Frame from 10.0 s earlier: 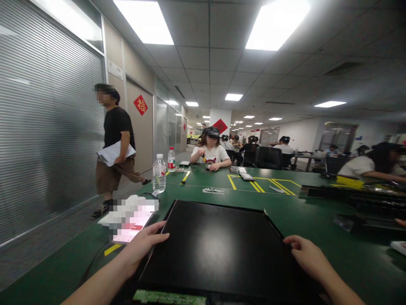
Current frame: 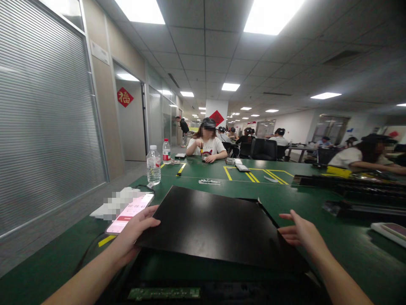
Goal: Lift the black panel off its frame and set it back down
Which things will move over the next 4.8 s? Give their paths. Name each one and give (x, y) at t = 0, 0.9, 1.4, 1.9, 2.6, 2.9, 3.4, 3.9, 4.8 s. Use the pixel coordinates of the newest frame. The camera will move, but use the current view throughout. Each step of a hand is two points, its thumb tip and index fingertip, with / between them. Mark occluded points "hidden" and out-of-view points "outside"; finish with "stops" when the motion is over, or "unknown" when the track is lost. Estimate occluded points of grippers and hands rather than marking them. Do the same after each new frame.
flat black display panel: (214, 225) (213, 227) (214, 229) (214, 229) (214, 229) (214, 229) (214, 228) (214, 232) (215, 234)
left hand: (163, 220)/(164, 207) (165, 218)/(163, 213) (166, 223)/(163, 216) (166, 222)/(164, 215) (167, 223)/(166, 214) (167, 223)/(166, 214) (166, 220)/(166, 212) (162, 228)/(164, 219) (161, 233)/(163, 226)
right hand: (288, 213)/(280, 215) (279, 216)/(278, 220) (279, 221)/(275, 224) (277, 222)/(275, 225) (276, 224)/(274, 227) (276, 224)/(274, 227) (275, 224)/(274, 227) (276, 224)/(274, 227) (278, 226)/(275, 227)

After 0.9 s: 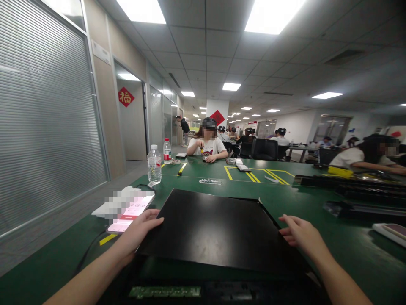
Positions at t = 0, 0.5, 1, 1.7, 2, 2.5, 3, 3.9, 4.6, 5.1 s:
flat black display panel: (215, 227) (216, 228) (215, 229) (216, 229) (216, 228) (215, 228) (216, 232) (216, 234) stops
left hand: (167, 218)/(165, 212) (167, 222)/(165, 215) (167, 222)/(166, 215) (169, 222)/(167, 214) (168, 222)/(168, 213) (167, 219)/(168, 211) (164, 227)/(165, 219) (163, 232)/(165, 225) (163, 231)/(159, 229) (162, 233)/(163, 223)
right hand: (281, 216)/(279, 221) (281, 221)/(277, 224) (278, 223)/(276, 225) (277, 224)/(275, 227) stops

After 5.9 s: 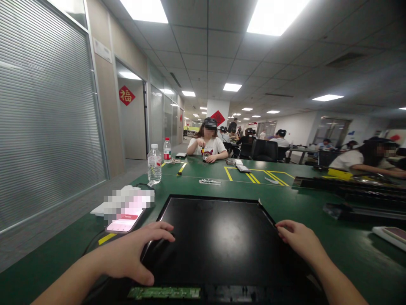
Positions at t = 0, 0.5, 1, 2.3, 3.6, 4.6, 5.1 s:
left hand: (145, 284)/(171, 240) (145, 281)/(176, 241) (145, 278)/(174, 246) (150, 234)/(163, 228) (149, 229)/(161, 215) (160, 224)/(160, 209) (159, 224)/(162, 209)
right hand: (280, 227)/(276, 229) (280, 228)/(276, 229) (279, 228)/(275, 229) (287, 239)/(274, 233) stops

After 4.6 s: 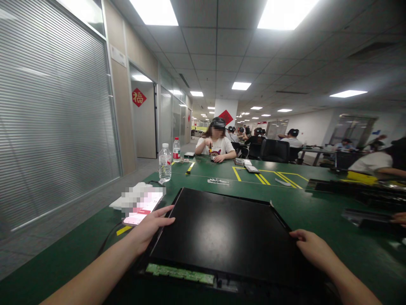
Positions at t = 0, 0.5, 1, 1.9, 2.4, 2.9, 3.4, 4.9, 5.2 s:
flat black display panel: (226, 228) (226, 229) (226, 227) (226, 225) (229, 223) (234, 215) (240, 225) (321, 217) (321, 219)
left hand: (177, 220)/(175, 206) (176, 220)/(177, 206) (178, 216)/(180, 203) (178, 211)/(179, 194) (176, 209)/(179, 193) (170, 204)/(174, 197) (174, 206)/(178, 200) (185, 231)/(191, 225) (186, 232)/(191, 226)
right hand: (302, 243)/(289, 236) (301, 243)/(289, 236) (301, 243)/(289, 236) (295, 234)/(291, 233) (294, 227)/(291, 229) (309, 220)/(302, 212) (309, 220)/(304, 228) (344, 232)/(346, 226) (342, 235)/(350, 233)

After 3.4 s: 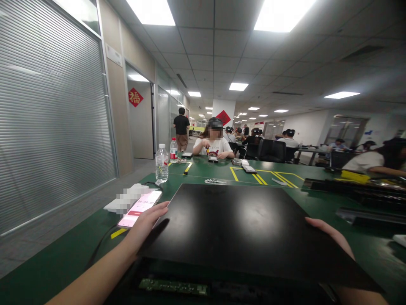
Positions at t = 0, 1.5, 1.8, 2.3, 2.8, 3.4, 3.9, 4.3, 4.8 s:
flat black display panel: (235, 225) (315, 215) (314, 218) (312, 216) (312, 213) (312, 206) (276, 212) (241, 217) (223, 218)
left hand: (168, 207)/(173, 201) (180, 233)/(186, 226) (180, 234)/(186, 228) (180, 237)/(185, 229) (179, 235)/(184, 229) (179, 230)/(185, 224) (175, 207)/(177, 202) (171, 208)/(181, 199) (164, 202)/(170, 192)
right hand: (304, 219)/(299, 228) (338, 230)/(340, 224) (336, 234)/(344, 231) (332, 238)/(343, 237) (331, 236)/(343, 237) (333, 222)/(343, 222) unknown

